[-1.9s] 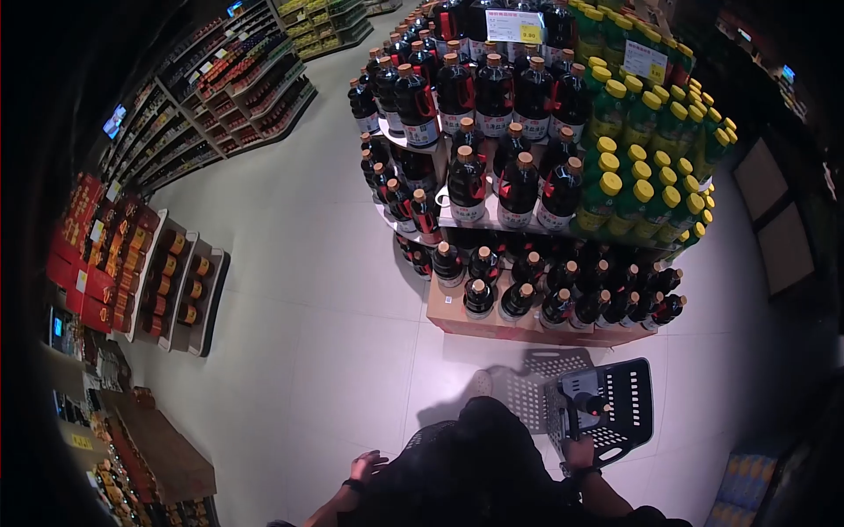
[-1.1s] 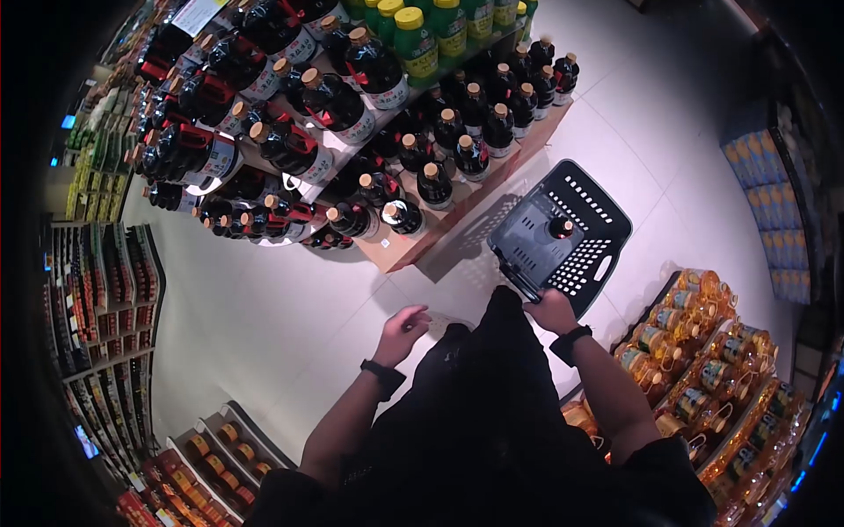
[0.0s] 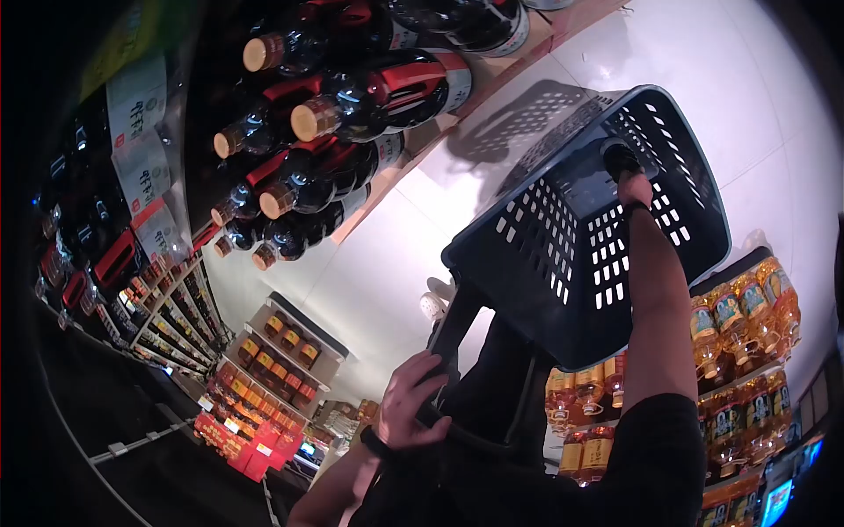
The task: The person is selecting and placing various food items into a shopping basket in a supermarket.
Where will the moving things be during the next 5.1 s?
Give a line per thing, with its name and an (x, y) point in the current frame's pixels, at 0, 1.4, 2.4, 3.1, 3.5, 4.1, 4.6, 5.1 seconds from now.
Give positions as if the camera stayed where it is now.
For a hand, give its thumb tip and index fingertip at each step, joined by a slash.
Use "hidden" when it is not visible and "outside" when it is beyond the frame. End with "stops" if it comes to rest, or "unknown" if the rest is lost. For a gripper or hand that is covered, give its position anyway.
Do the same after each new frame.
dark plastic shopping basket: (589, 224) (373, 419) stops
soy sauce bottle with white label and red handle: (620, 161) (276, 490) (286, 448) (281, 345) (280, 278) (295, 250) (290, 256) (300, 249)
left hand: (450, 416)/(444, 377) (254, 446)/(275, 448) (267, 447)/(272, 430) (290, 385)/(295, 372) (382, 403)/(389, 396) (356, 404)/(363, 395) (351, 400)/(357, 392) (347, 390)/(354, 384)
right hand: (623, 168)/(637, 168) outside (241, 488)/(252, 487) (249, 379)/(246, 372) (241, 315)/(237, 305) (251, 297)/(246, 284) (246, 323)/(235, 298) (348, 420)/(350, 414)

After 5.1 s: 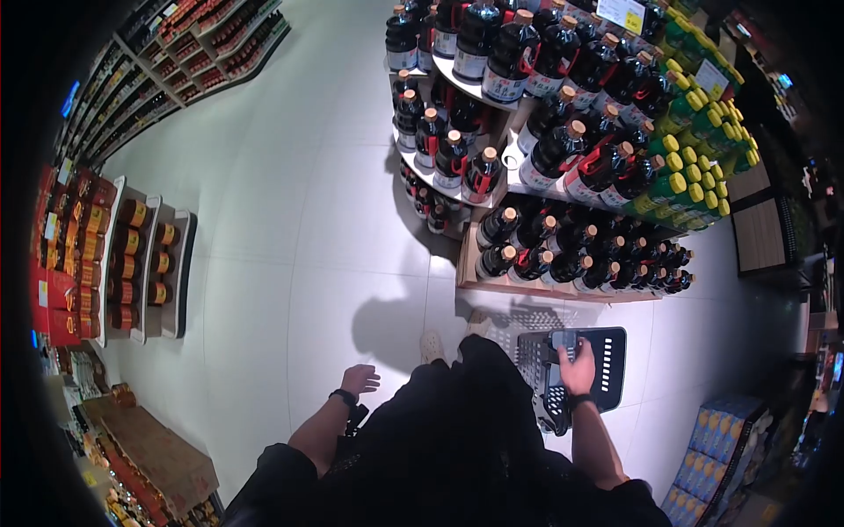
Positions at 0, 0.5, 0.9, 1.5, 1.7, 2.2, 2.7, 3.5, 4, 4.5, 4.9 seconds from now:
dark plastic shopping basket: (575, 369) (590, 386) (587, 397) (539, 399) (505, 401) (433, 386) (430, 348) (322, 234) (288, 159) (307, 143) (318, 129)
left hand: (373, 368)/(375, 369) (374, 387)/(376, 386) (362, 433)/(363, 431) (305, 403)/(309, 399) (275, 392)/(280, 391) (250, 360)/(255, 361) (223, 271)/(227, 275) (234, 156)/(237, 161) (235, 119)/(236, 123) (247, 100)/(250, 100) (289, 42)/(290, 46)
right hand: (563, 347)/(581, 339) (553, 409)/(554, 412) (547, 410)/(549, 420) (508, 421)/(512, 424) (473, 423)/(484, 424) (414, 410)/(412, 413) (408, 360)/(411, 355) (317, 239)/(312, 242) (290, 162)/(285, 166) (299, 149)/(302, 151) (307, 131)/(308, 138)

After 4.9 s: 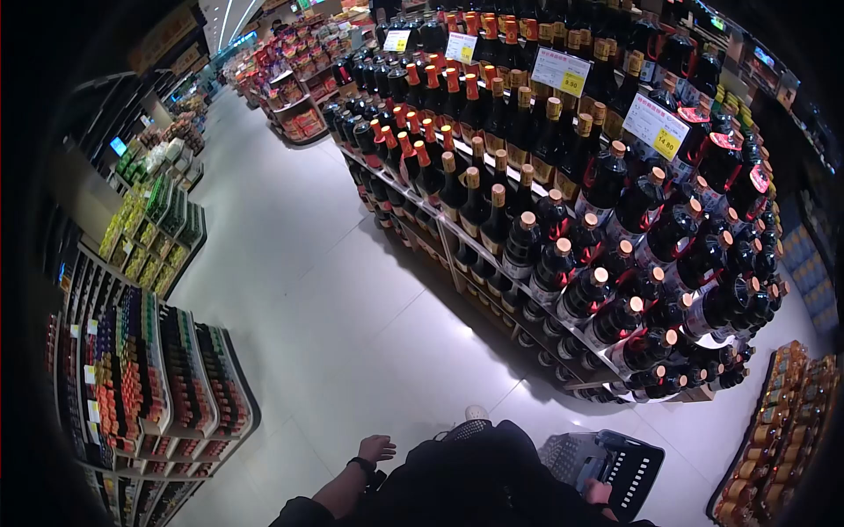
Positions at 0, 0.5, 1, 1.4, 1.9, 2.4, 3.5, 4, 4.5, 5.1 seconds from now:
dark plastic shopping basket: (607, 472) (566, 452) (489, 412) (453, 377) (440, 339) (386, 280) (344, 221) (326, 207) stops
soy sauce bottle with red-cream label and gold handle: hidden (368, 141) (368, 141) (368, 141) (368, 141) (368, 141) (368, 141) (368, 141) (367, 142) (343, 123)
left hand: (387, 439)/(390, 438) (357, 389)/(360, 392) (307, 349)/(311, 352) (304, 328)/(307, 333) (301, 251)/(303, 256) (311, 217)/(313, 221) (317, 194)/(320, 198) (310, 202)/(312, 207) (316, 192)/(320, 195) (319, 166)/(325, 169)
right hand: (587, 482)/(588, 483) (550, 461)/(549, 464) (486, 419)/(483, 422) (444, 386)/(446, 387) (428, 344)/(430, 352) (388, 286)/(383, 285) (337, 230)/(333, 233) (337, 123)/(347, 120) (355, 116)/(362, 118) (327, 98)/(335, 100)

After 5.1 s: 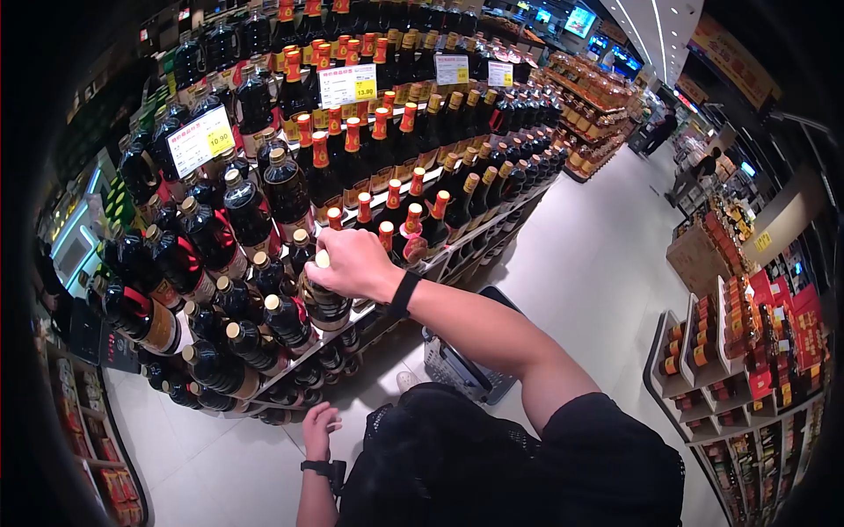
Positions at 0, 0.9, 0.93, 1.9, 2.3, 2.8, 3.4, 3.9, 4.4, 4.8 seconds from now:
dark plastic shopping basket: (471, 349) (471, 349) (471, 349) (471, 349) (471, 349) (502, 295) (494, 309) (485, 315) (497, 301) (495, 323)
soy sauce bottle with red-cream label and gold handle: (326, 295) (391, 345) (392, 345) (426, 357) (466, 342) (522, 314) (463, 346) (443, 351) stops
left hand: (327, 411)/(329, 404) (320, 373)/(368, 364) (320, 373)/(368, 365) (397, 400)/(374, 353) (411, 331)/(429, 330) (483, 317)/(479, 303) (469, 326)/(475, 325) (466, 333)/(471, 332) (471, 326)/(474, 321) (424, 404)/(415, 400)
right hand: (311, 266)/(330, 252) (419, 274)/(420, 282) (420, 275)/(421, 283) (472, 299)/(468, 309) (527, 292)/(512, 290) (558, 286)/(552, 282) (473, 336)/(477, 333) (447, 344)/(452, 340) (472, 344)/(472, 347) (478, 340)/(475, 348)

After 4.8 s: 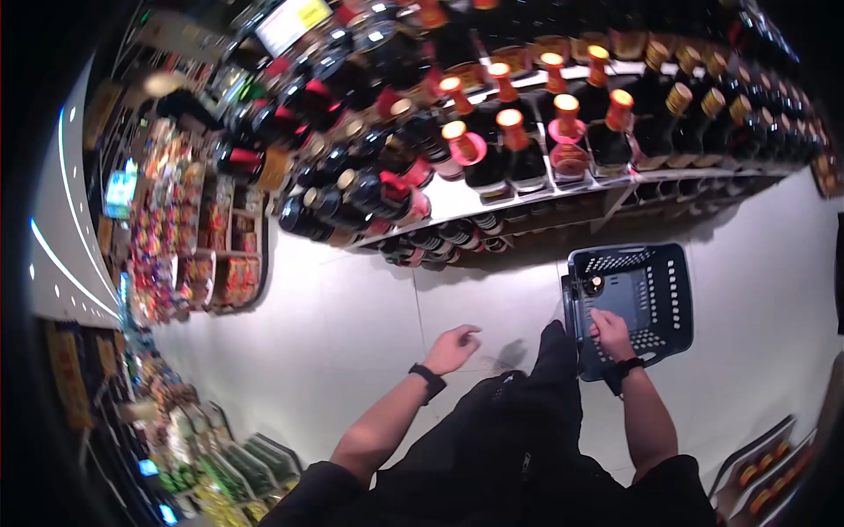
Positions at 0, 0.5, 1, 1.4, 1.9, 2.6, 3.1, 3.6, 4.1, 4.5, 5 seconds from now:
dark plastic shopping basket: (629, 306) (586, 341) (560, 337) (533, 335) (473, 334) (399, 337) (368, 335) (370, 327) (358, 317) (340, 311) (326, 307)
left hand: (477, 343)/(477, 332) (413, 470)/(417, 470) (391, 444)/(396, 441) (354, 412)/(360, 411) (301, 370)/(306, 369) (272, 348)/(278, 348) (260, 339)/(264, 340) (246, 302)/(251, 303) (250, 243)/(255, 242) (253, 215)/(258, 214) (252, 192)/(259, 176)
right hand: (595, 311)/(590, 316) (557, 336)/(561, 345) (536, 353)/(539, 365) (510, 370)/(511, 365) (436, 362)/(435, 373) (351, 362)/(349, 367) (318, 353)/(317, 359) (318, 318)/(318, 325) (293, 319)/(299, 325) (274, 304)/(282, 312) (260, 293)/(267, 299)

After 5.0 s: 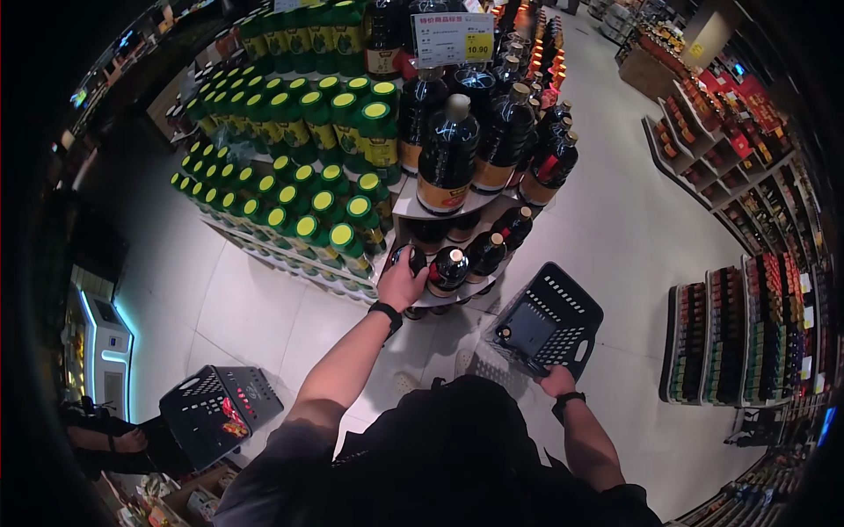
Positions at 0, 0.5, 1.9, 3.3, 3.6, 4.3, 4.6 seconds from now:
soy sauce bottle with yellow label and red handle: (409, 262) (411, 271) (445, 378) (479, 364) (487, 362) (466, 357) (458, 364)
left hand: (426, 271)/(411, 247) (418, 260)/(401, 249) (500, 392)/(489, 374) (448, 380)/(448, 365) (461, 377)/(444, 356) (506, 348)/(501, 317) (491, 358)/(487, 335)
right hand: (537, 380)/(543, 376) (542, 352)/(548, 345) (482, 322)/(457, 345) (566, 303)/(534, 299) (581, 304)/(547, 295) (535, 368)/(534, 336) (489, 403)/(503, 341)

